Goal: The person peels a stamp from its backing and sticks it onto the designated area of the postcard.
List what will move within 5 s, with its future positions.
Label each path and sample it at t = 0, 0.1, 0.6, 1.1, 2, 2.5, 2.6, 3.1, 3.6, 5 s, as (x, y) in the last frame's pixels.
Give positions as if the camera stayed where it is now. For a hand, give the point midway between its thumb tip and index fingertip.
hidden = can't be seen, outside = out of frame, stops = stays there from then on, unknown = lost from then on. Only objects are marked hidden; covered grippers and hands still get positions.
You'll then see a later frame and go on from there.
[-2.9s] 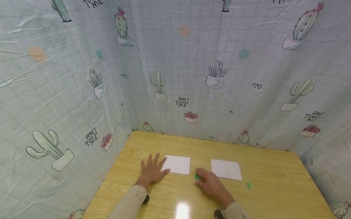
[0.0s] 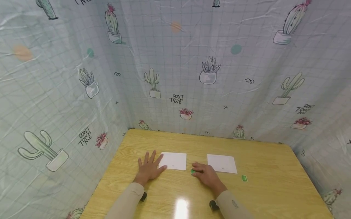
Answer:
small green stamp with white backing: (193, 172) (193, 172) hidden hidden hidden (196, 166) (196, 165) (195, 163) (194, 162) (192, 163)
right hand: (191, 172) (191, 172) (191, 172) (191, 171) (195, 168) (194, 165) (194, 164) (193, 162) stops

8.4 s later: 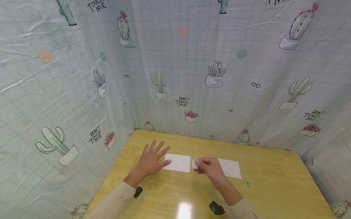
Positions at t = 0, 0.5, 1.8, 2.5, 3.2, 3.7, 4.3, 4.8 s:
left hand: (168, 155) (170, 154) (177, 154) (181, 156) (187, 162) (188, 163) stops

